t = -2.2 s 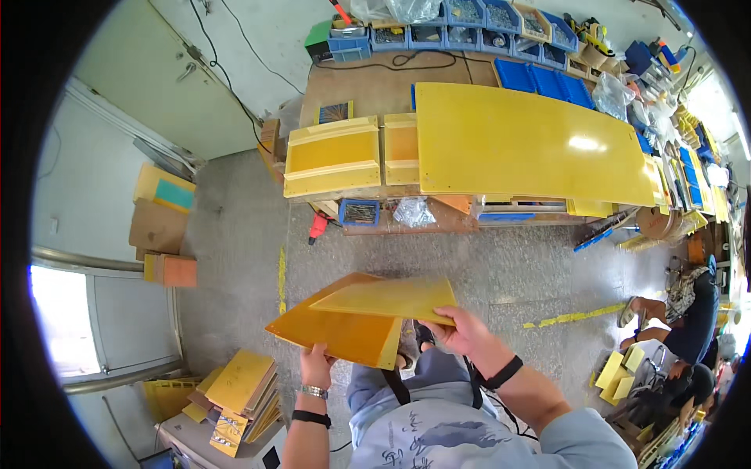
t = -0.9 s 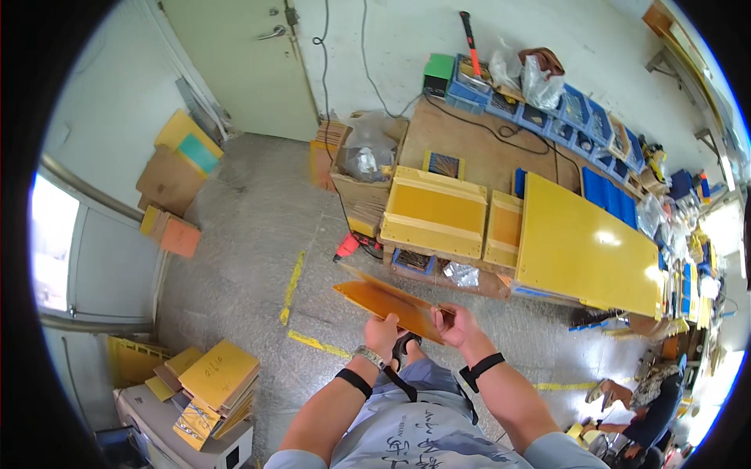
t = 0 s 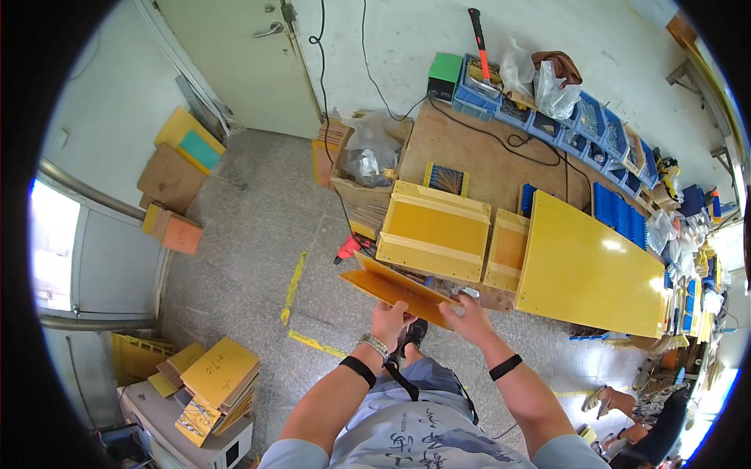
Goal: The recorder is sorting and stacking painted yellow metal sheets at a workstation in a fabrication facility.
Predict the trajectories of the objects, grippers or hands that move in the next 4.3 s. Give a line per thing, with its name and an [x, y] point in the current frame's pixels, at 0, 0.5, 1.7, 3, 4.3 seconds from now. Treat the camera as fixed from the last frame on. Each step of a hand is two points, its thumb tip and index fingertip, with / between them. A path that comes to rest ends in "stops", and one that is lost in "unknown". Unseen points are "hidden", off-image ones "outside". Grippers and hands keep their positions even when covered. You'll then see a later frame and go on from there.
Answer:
orange glossy sheet: [397, 295] [380, 294] [572, 450] [551, 426] [581, 444]
pale yellow sheet: [405, 283] [424, 302] [469, 366] [457, 352] [504, 392]
yellow sheet with drilled holes: hidden hidden hidden [567, 385] [622, 443]
left hand: [405, 302]/[406, 299] [398, 305]/[401, 304] [399, 278]/[405, 271] [404, 268]/[399, 272] [415, 308]/[411, 310]
right hand: [445, 305]/[457, 298] [419, 311]/[423, 306] outside outside outside

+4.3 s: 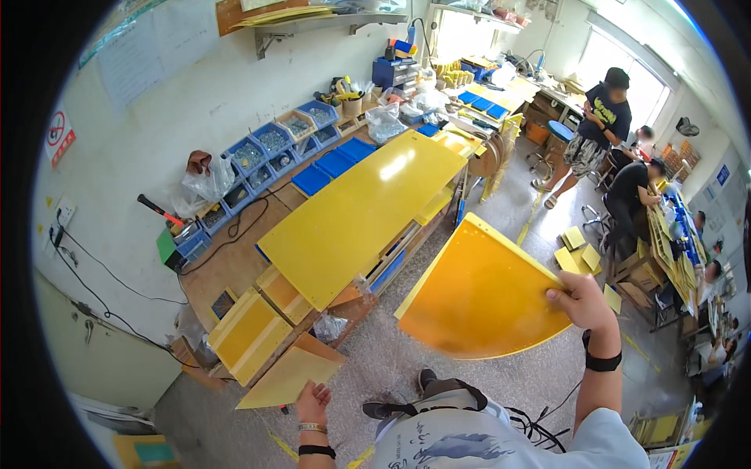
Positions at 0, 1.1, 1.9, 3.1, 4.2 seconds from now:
orange glossy sheet: [481, 295] [547, 297] [510, 329] [498, 319] [498, 346]
yellow sheet with drilled holes: [510, 243] [521, 230] [492, 268] [481, 266] hidden
left hand: [308, 382]/[315, 384] [397, 353]/[405, 350] [351, 399]/[349, 396] [363, 417]/[350, 399] [462, 356]/[457, 354]
right hand: [551, 295]/[559, 295] [657, 254]/[645, 245] [603, 280]/[597, 281] [604, 269]/[599, 273] [530, 330]/[535, 326]

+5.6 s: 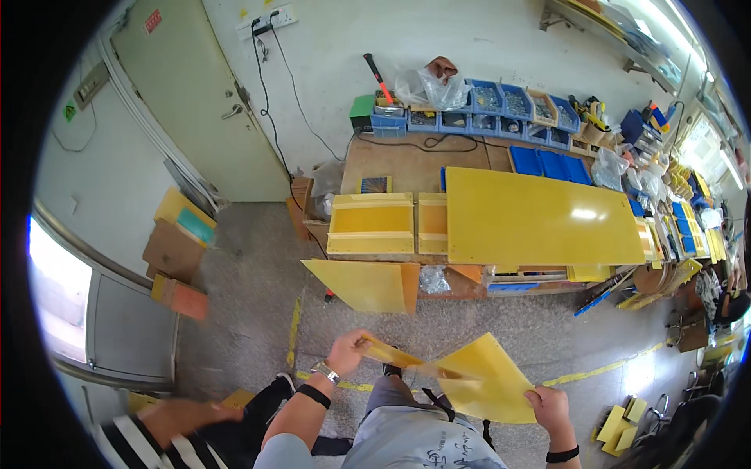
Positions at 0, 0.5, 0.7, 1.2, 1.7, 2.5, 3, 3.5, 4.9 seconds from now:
orange glossy sheet: [405, 359] [369, 309] [373, 290] [374, 290] [376, 294] [394, 322] [395, 325] [367, 326] [377, 292]
pale yellow sheet: [364, 285] [364, 285] [364, 285] [364, 285] [364, 285] [364, 285] [364, 285] [335, 285] [415, 258]
yellow sheet with drilled holes: [487, 381] [502, 365] [498, 368] [495, 367] [551, 367] [588, 391] [575, 400] [537, 415] [564, 389]
left hand: [369, 345]/[373, 342] [333, 304]/[336, 301] [326, 294]/[328, 290] [331, 283]/[329, 282] [366, 314]/[367, 317] [380, 337]/[377, 341] [371, 350]/[371, 340] [361, 346]/[362, 343] [337, 284]/[334, 274]
right hand: [526, 394]/[535, 399] [533, 388]/[538, 394] [537, 388]/[541, 396] [533, 391]/[536, 398] [604, 414]/[596, 425] [654, 458]/[640, 462] [649, 459]/[640, 457] [625, 460]/outside outside

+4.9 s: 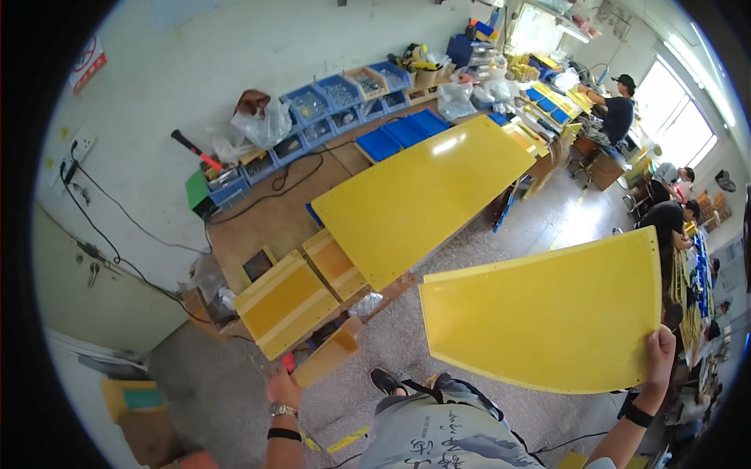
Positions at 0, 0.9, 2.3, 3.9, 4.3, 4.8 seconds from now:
orange glossy sheet: [326, 355] [382, 371] [575, 136] [500, 122] [509, 116] [509, 116]
pale yellow sheet: [350, 327] hidden [549, 60] [494, 155] hidden hidden
yellow sheet with drilled holes: [546, 314] [569, 317] [585, 259] [594, 164] [610, 155] [632, 179]
left hand: [292, 376]/[282, 371] [354, 425]/[336, 429] [616, 162]/[604, 155] [490, 127]/[483, 132] [533, 141]/[531, 144] [573, 199]/[566, 225]
right hand: [652, 328]/[644, 339] [603, 318]/[603, 322] [605, 251]/[605, 259] [609, 161]/[611, 167] [639, 161]/[640, 167] [673, 192]/[671, 199]

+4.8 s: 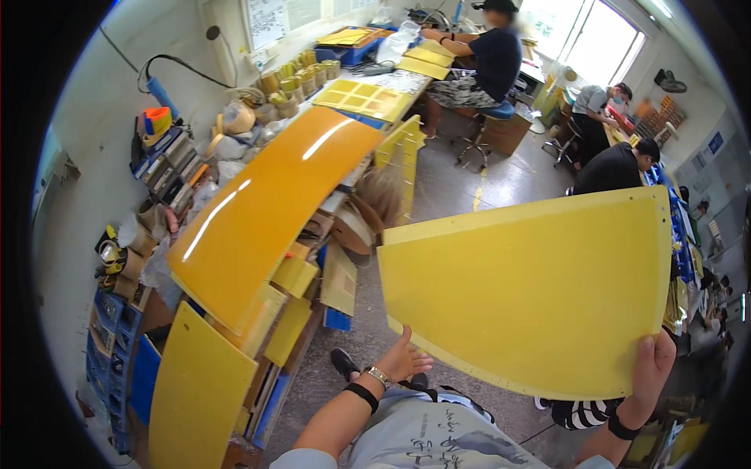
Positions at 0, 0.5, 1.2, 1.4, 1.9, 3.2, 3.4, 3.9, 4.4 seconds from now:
yellow sheet with drilled holes: [528, 293] [579, 318] [471, 242] [441, 226] [433, 251] [434, 228] [440, 234] [457, 308] [438, 315]
yellow sheet with drilled holes: hidden hidden hidden hidden hidden [508, 144] [484, 189] [463, 307] [444, 302]
left hand: [408, 327]/[418, 352] [455, 308]/[463, 301] [393, 324]/[400, 299] [372, 339]/[379, 315] [327, 341]/[331, 320] [373, 283]/[373, 268] [415, 307]/[399, 289] [439, 309]/[431, 311] [442, 334]/[448, 330]
right hand: [648, 337]/[637, 341] [646, 407]/[641, 399] [548, 357]/[548, 353] [550, 323]/[557, 309] [521, 317]/[517, 297] [554, 328]/[555, 317] [544, 332]/[548, 321] [517, 351]/[517, 340] [511, 359]/[510, 350]

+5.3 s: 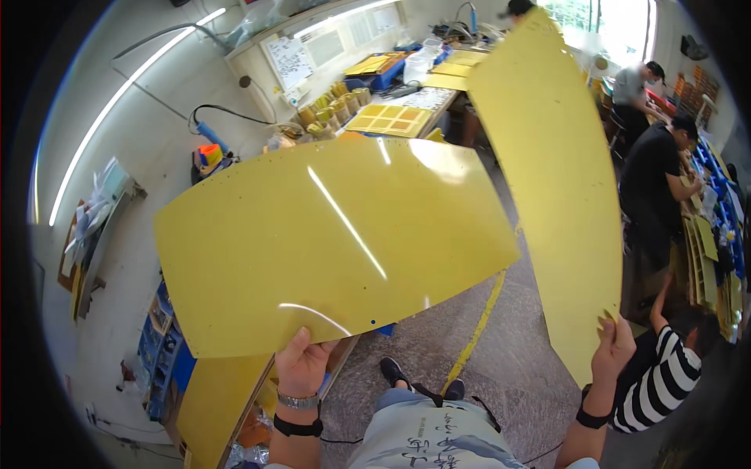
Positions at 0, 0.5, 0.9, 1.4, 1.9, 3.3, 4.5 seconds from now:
yellow sheet with drilled holes: [334, 240] [290, 240] [306, 220] [261, 190] [311, 161] [317, 227] [365, 268]
yellow sheet with drilled holes: [557, 188] [567, 202] [566, 181] [560, 138] [532, 104] [448, 54] [336, 206]
left hand: [304, 329]/[304, 301] [291, 342]/[295, 313] [275, 314]/[274, 290] [264, 240]/[273, 229] [283, 214]/[291, 204] [326, 260]/[326, 255] [363, 278]/[361, 278]
right hand: [610, 320]/[609, 312] [615, 311]/[613, 301] [610, 293]/[604, 290] [602, 267]/[594, 263] [580, 197]/[570, 197] [509, 85]/[509, 89] [387, 194]/[374, 192]

